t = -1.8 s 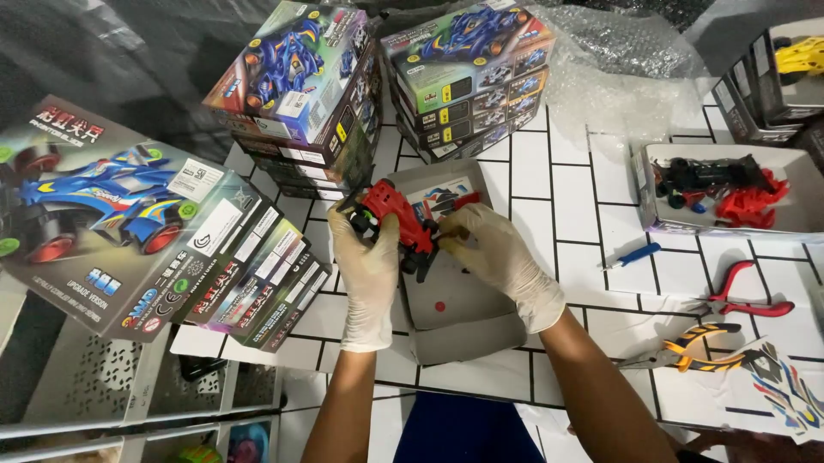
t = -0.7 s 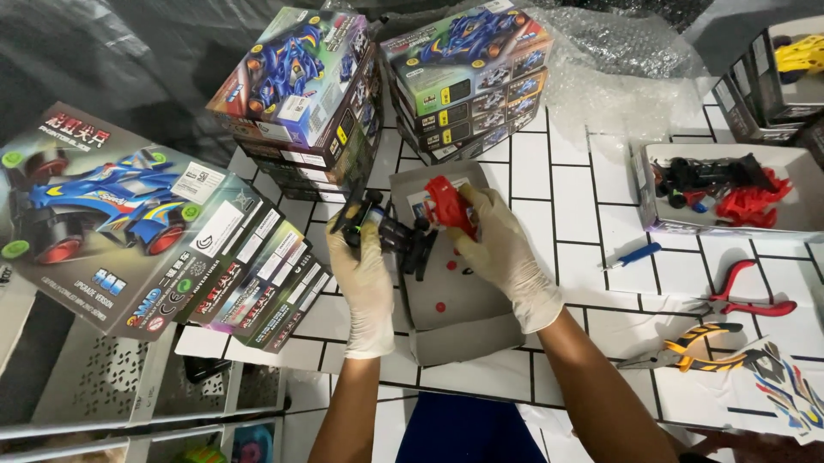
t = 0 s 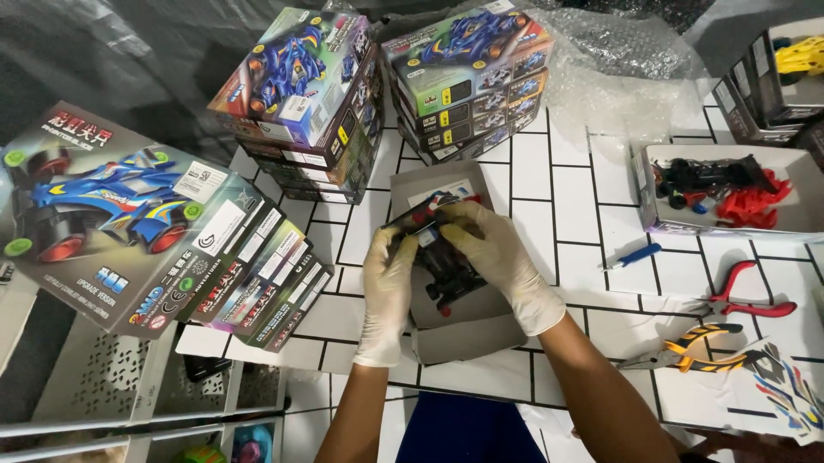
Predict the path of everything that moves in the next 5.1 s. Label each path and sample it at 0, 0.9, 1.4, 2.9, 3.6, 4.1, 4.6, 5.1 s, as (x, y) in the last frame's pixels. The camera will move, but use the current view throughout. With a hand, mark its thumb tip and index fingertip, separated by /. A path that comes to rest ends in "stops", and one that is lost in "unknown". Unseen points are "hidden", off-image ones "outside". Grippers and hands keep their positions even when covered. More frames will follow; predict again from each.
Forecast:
black toy car chassis: (438, 253) (410, 228) (383, 247) (440, 238) stops
small silver motor: (426, 237) (402, 212) (364, 234) (431, 245) stops
left hand: (413, 233)/(411, 224) (433, 250)/(428, 238) (401, 264)/(402, 256) (428, 261)/(427, 259) (428, 265)/(431, 266) (405, 280)/(407, 257) (429, 277)/(424, 264) (379, 312)/(389, 309)
right hand: (436, 229)/(439, 215) (438, 238)/(441, 244) (471, 215)/(461, 231) (439, 264)/(429, 251) (443, 265)/(439, 249) (455, 270)/(442, 262) (441, 266)/(433, 266) (453, 261)/(434, 267)

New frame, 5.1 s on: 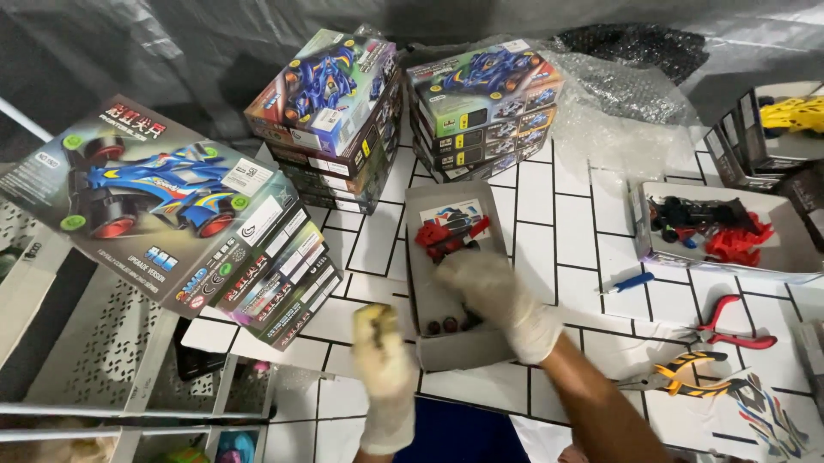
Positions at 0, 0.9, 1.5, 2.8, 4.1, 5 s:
black toy car chassis: (453, 243) (453, 243) (453, 243) (453, 243) (452, 271) (452, 294)
left hand: (385, 316)/(395, 314) (449, 341)/(427, 319) (441, 312)/(438, 310) (433, 302)/(432, 301) (441, 314)/(435, 303) (448, 286)/(443, 275)
right hand: (458, 273)/(440, 277) (435, 335)/(427, 318) (450, 314)/(445, 300) (448, 303)/(452, 292) (462, 297)/(475, 270) (449, 288)/(447, 281)

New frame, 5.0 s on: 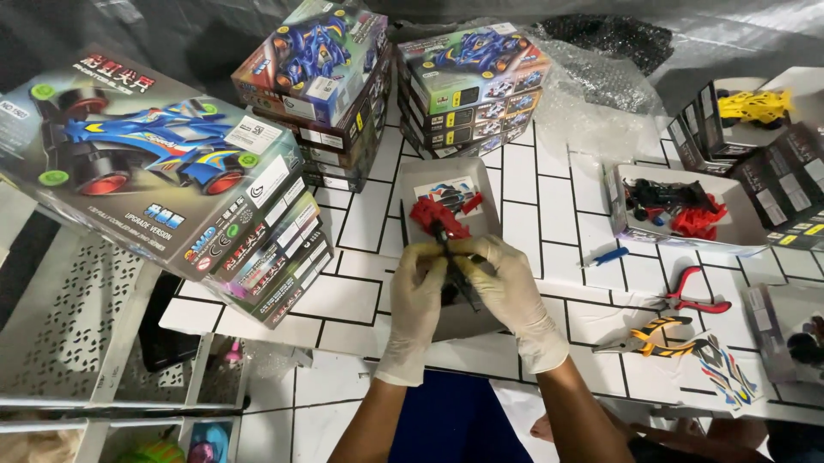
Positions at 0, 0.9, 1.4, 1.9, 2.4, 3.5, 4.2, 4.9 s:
black toy car chassis: (453, 264) (445, 235) (445, 241) (450, 244) (445, 252) stops
small silver motor: hidden hidden hidden (455, 227) (479, 226) (450, 298) (439, 353) (459, 387)
left hand: (445, 258)/(441, 247) (458, 258)/(436, 221) (458, 262)/(437, 228) (452, 251)/(432, 220) (440, 252)/(416, 211) (466, 310)/(458, 288) (448, 363)/(417, 351) (448, 375)/(430, 385)
right hand: (449, 258)/(448, 251) (444, 237)/(455, 216) (454, 236)/(452, 219) (477, 228)/(460, 220) (488, 226)/(490, 221) (460, 309)/(473, 302) (454, 351)/(474, 360) (468, 373)/(490, 396)

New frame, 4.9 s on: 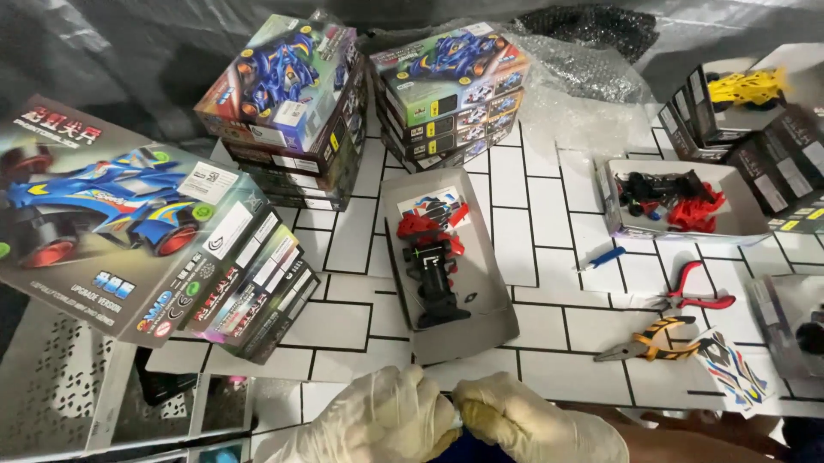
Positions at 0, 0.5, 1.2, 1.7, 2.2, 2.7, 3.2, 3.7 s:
orange and black pliers: (650, 341) (650, 341) (644, 335) (545, 345) (521, 382) (515, 388) (514, 398) (502, 353)
small silver motor: (456, 418) (439, 397) (438, 343) (454, 339) (448, 359) (443, 364) (452, 369) (440, 322)
left hand: (442, 409)/(424, 421) (440, 407)/(440, 388) (440, 356)/(451, 339) (456, 353)/(467, 333) (451, 379)/(460, 341) (456, 374)/(460, 353) (457, 381)/(463, 357) (448, 327)/(457, 320)
right hand: (463, 403)/(488, 426) (486, 392)/(481, 346) (643, 354)/(636, 320) (545, 367)/(552, 372) (515, 397)/(524, 392) (513, 412)/(517, 393) (506, 418)/(513, 409) (503, 372)/(505, 369)

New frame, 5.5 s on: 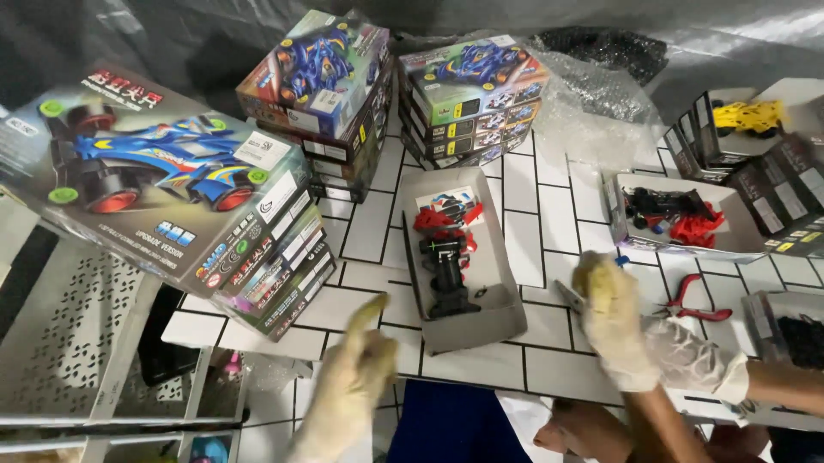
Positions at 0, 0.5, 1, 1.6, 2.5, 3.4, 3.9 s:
black toy car chassis: (447, 270) (464, 289) (446, 268) (468, 255) (454, 216) (464, 220) (461, 216)
orange and black pliers: (582, 304) (652, 307) stops
left hand: (416, 359)/(418, 300) (476, 267)/(474, 256) (424, 256)/(415, 242) (440, 238)/(432, 223) (453, 197)/(444, 196) (457, 202)/(446, 198) (452, 197)/(443, 191)
right hand: (550, 285)/(550, 301) (505, 273)/(504, 261) (470, 256)/(468, 241) (479, 222)/(487, 209) (472, 197)/(480, 193) (478, 189)/(477, 195) (476, 190)/(471, 191)

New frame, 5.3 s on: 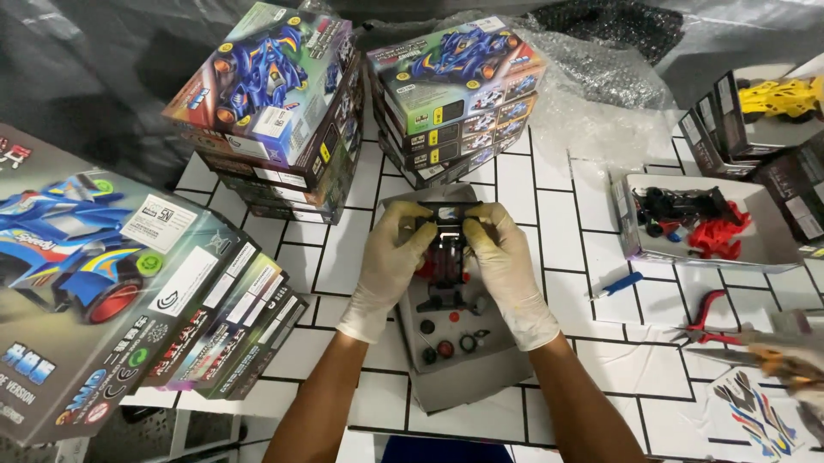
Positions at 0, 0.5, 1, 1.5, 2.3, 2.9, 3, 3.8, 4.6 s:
black toy car chassis: (447, 255) (450, 259) (450, 253) (441, 266) (434, 277) (450, 287) (452, 288) (448, 298) (450, 311)
left hand: (434, 225)/(427, 216) (427, 231)/(424, 224) (418, 223)/(422, 215) (443, 234)/(440, 225) (433, 238)/(427, 232) (449, 243)/(443, 231) (466, 252)/(456, 230) (445, 276)/(426, 256) (406, 333)/(398, 311)
right hand: (465, 221)/(466, 217) (466, 216)/(461, 216) (472, 217)/(465, 215) (469, 221)/(464, 231) (467, 241)/(466, 245) (468, 233)/(466, 234) (472, 231)/(473, 233) (442, 258)/(439, 254) (431, 276)/(421, 259)

